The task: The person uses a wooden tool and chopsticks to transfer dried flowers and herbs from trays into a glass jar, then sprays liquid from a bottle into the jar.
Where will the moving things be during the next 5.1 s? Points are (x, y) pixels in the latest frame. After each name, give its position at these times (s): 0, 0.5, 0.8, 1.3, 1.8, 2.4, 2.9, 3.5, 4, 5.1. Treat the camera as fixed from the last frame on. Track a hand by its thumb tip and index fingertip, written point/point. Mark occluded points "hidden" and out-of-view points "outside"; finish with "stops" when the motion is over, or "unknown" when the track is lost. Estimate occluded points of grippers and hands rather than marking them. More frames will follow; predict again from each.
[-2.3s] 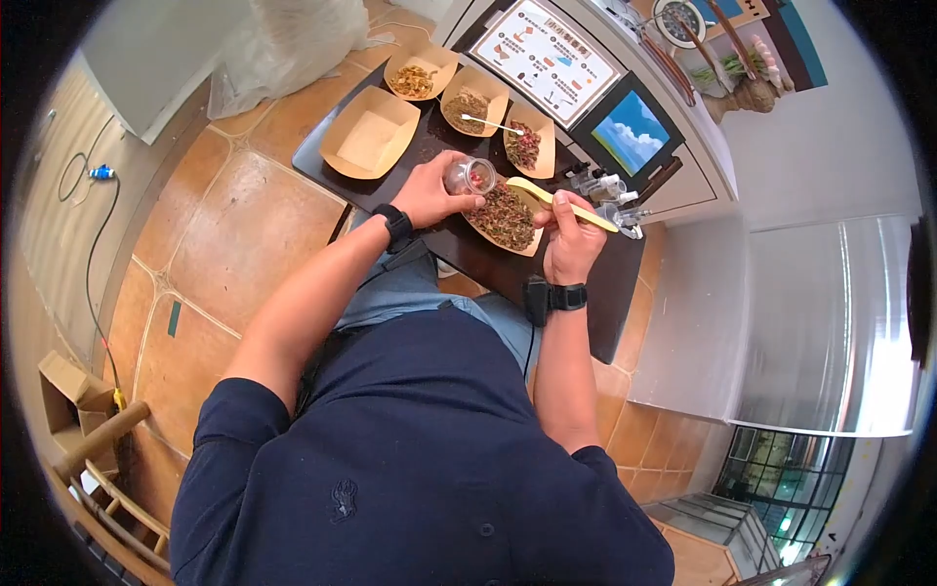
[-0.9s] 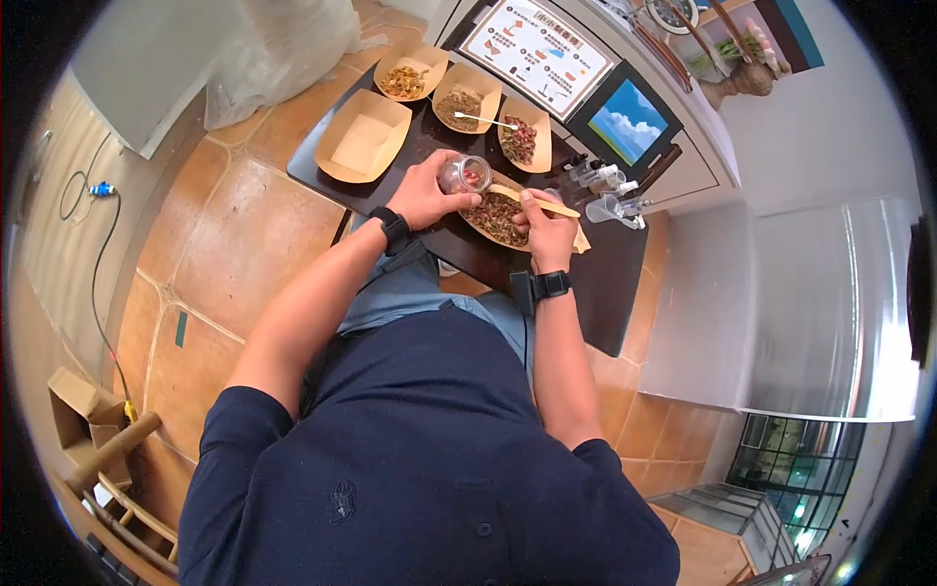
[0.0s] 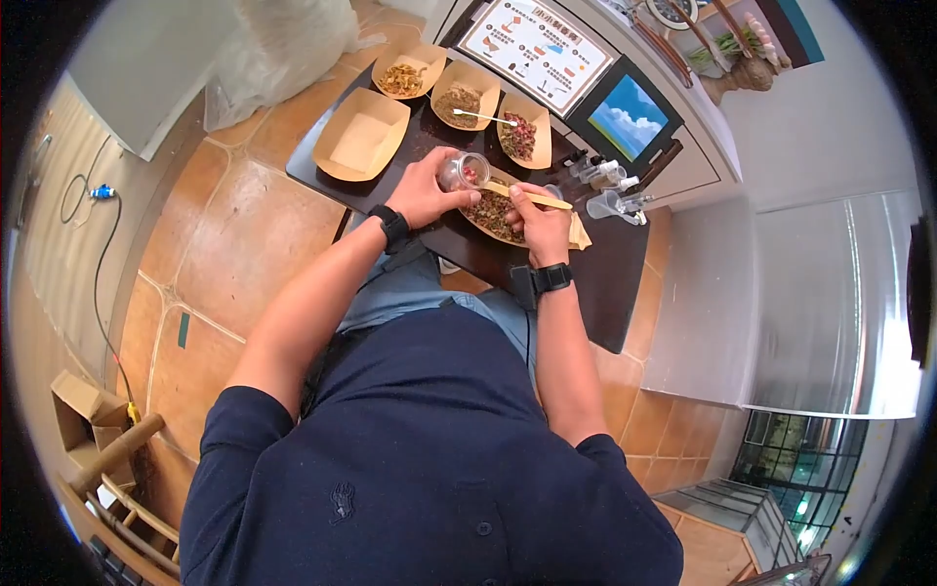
wooden tongs: (526, 195) (549, 212) (528, 214) (548, 221) (564, 209) (548, 205) (545, 203) (550, 203) (555, 189) (547, 195)
right hand: (516, 187)/(515, 185) (535, 212)/(536, 203) (518, 216)/(517, 205) (538, 219)/(539, 211) (555, 203)/(555, 200) (537, 197)/(537, 196) (536, 193)/(535, 194) (543, 193)/(539, 193) (558, 182)/(551, 175) (541, 186)/(538, 187)

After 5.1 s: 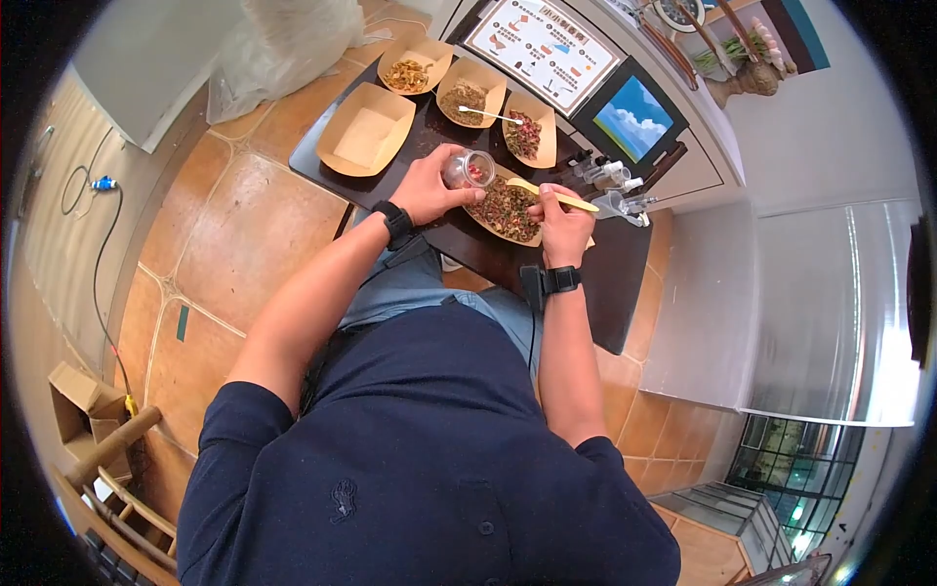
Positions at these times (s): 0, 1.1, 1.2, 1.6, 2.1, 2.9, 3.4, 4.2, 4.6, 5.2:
wooden tongs: (552, 195) (545, 194) (545, 194) (554, 195) (560, 188) (569, 203) (581, 220) (583, 220) (578, 225) (584, 216)
right hand: (546, 186)/(542, 187) (539, 185)/(536, 185) (538, 185)/(535, 185) (547, 185)/(544, 184) (568, 182)/(561, 179) (561, 194)/(561, 193) (573, 209)/(571, 211) (577, 212)/(573, 213) (571, 215)/(570, 216) (582, 208)/(577, 207)

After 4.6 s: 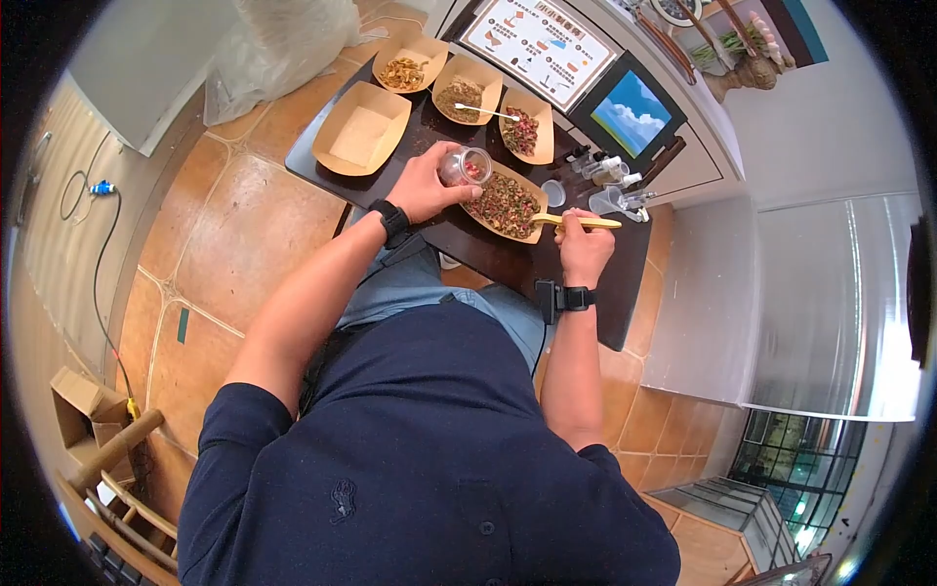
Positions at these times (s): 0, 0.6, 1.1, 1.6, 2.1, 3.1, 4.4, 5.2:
wooden tongs: (577, 221) (582, 212) (568, 211) (551, 206) (552, 200) (541, 208) (566, 215) (562, 217)
right hand: (570, 211)/(568, 212) (580, 204)/(575, 203) (563, 202)/(561, 201) (542, 199)/(539, 200) (546, 193)/(541, 196) (532, 201)/(532, 202) (560, 208)/(554, 210) (556, 210)/(550, 210)

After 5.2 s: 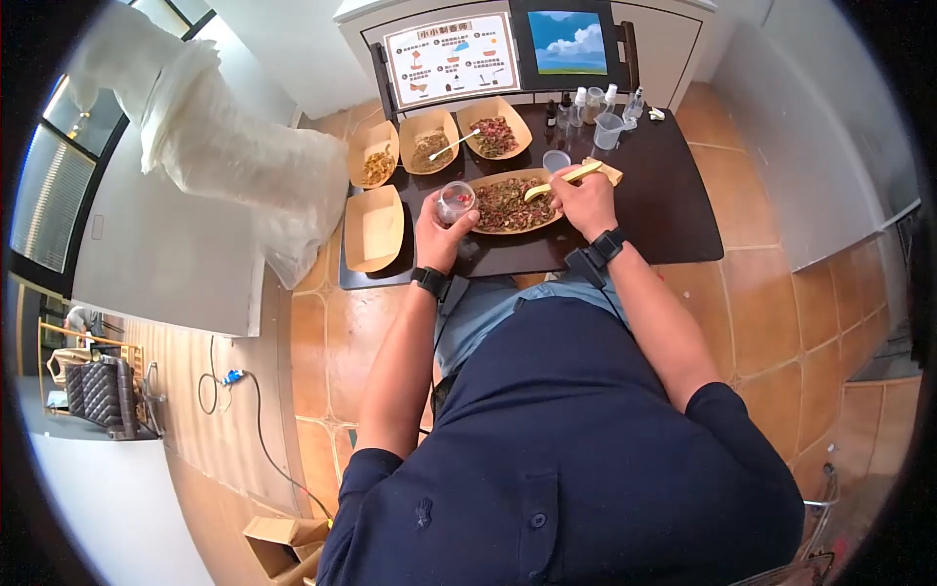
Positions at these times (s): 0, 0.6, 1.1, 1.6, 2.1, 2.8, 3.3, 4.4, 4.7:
small glass jar: (455, 202) (455, 202) (455, 203) (456, 203) (460, 206) (453, 205) (451, 206) (454, 241) (383, 232)
wooden tongs: (564, 179) (560, 179) (567, 164) (562, 165) (531, 168) (574, 181) (600, 176) (519, 203) (501, 208)
paper tray of mixed dried herbs and petals: (512, 202) (512, 202) (512, 202) (512, 202) (512, 202) (512, 202) (512, 202) (471, 202) (454, 218)
left hand: (475, 213)/(455, 192) (473, 213)/(452, 192) (474, 213)/(453, 192) (476, 216)/(451, 191) (481, 220)/(453, 189) (476, 212)/(443, 194) (474, 212)/(438, 195) (473, 257)/(451, 225) (406, 241)/(388, 217)
right hand: (552, 177)/(551, 180) (547, 179)/(548, 180) (562, 158)/(558, 158) (559, 161)/(554, 156) (526, 167)/(521, 163) (566, 174)/(564, 173) (597, 158)/(589, 172) (500, 202)/(503, 212) (483, 206)/(488, 219)

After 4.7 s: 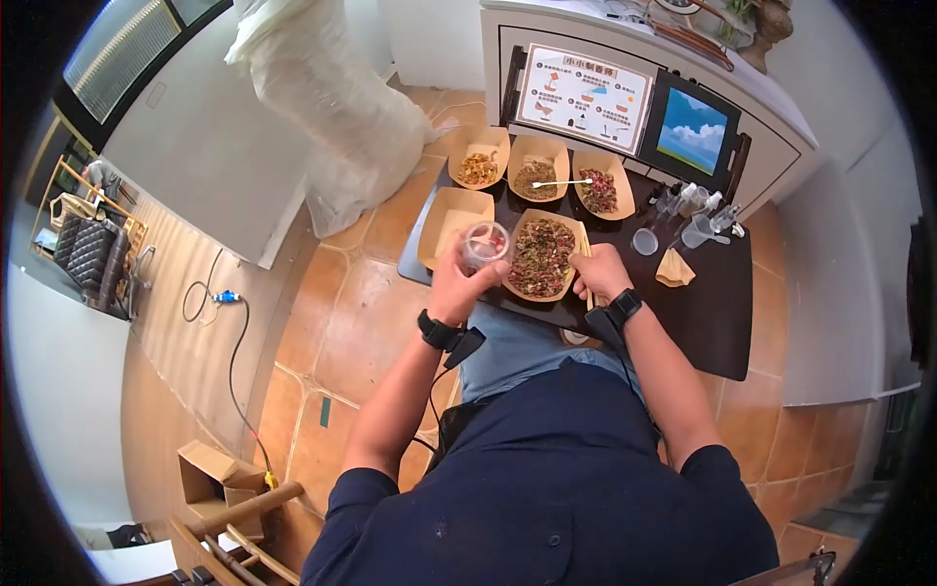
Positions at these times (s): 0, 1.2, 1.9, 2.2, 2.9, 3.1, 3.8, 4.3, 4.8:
small glass jar: (483, 246) (438, 225) (383, 211) (396, 209) (511, 210) (489, 212) (468, 211) (472, 209) (478, 180)
wooden tongs: (587, 265) (566, 255) (526, 251) (511, 243) (587, 247) (572, 256) (543, 242) (526, 262) (526, 262)
paper tray of mixed dried herbs and petals: (542, 256) (518, 245) (486, 246) (470, 232) (483, 235) stops
empty paper tray: (452, 226) (460, 228) (409, 223) (425, 225) (545, 237) (530, 250) stops
left hand: (506, 267)/(490, 232) (454, 236)/(438, 214) (398, 216)/(398, 212) (412, 217)/(411, 211) (529, 223)/(515, 206) (515, 222)/(497, 205) (493, 219)/(468, 199) (499, 220)/(468, 191) (503, 195)/(466, 161)
right hand: (572, 256)/(570, 269) (550, 248)/(549, 260) (517, 245)/(517, 258) (500, 233)/(501, 249) (575, 239)/(569, 243) (559, 247)/(558, 256) (546, 251)/(543, 239) (559, 244)/(547, 231) (585, 175)/(593, 178)

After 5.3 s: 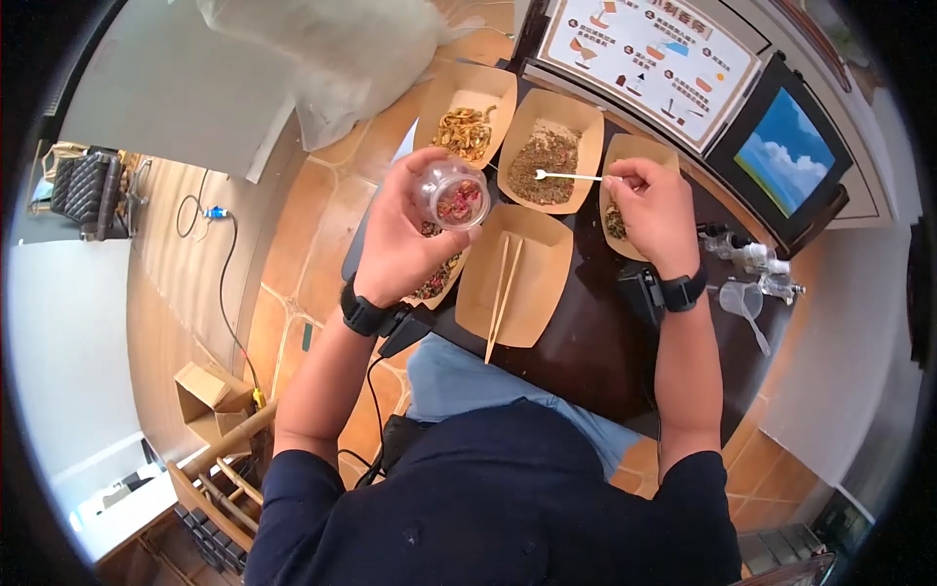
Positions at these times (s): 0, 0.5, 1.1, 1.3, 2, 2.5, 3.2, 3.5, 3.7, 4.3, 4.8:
small glass jar: (451, 195) (457, 177) (465, 177) (464, 176) (467, 176) (486, 175) (467, 168) (464, 169) (467, 171) stops
small white spoon: (577, 176) (573, 158) (557, 165) (562, 169) (567, 166) (599, 151) (582, 158) (564, 169) stops
left hand: (474, 230)/(444, 153) (481, 210)/(452, 142) (482, 211)/(455, 141) (482, 210)/(453, 144) (484, 209)/(455, 144) (497, 194)/(462, 150) (489, 191)/(446, 155) (484, 190)/(440, 154) (488, 192)/(442, 154) stops
right hand: (608, 179)/(614, 175) (582, 148)/(582, 145) (575, 151)/(580, 178) (582, 152)/(594, 183) (592, 148)/(590, 176) (632, 134)/(622, 160) (608, 140)/(613, 167) (581, 151)/(595, 179) (582, 152)/(595, 183) (576, 155)/(580, 187) (588, 150)/(586, 175)

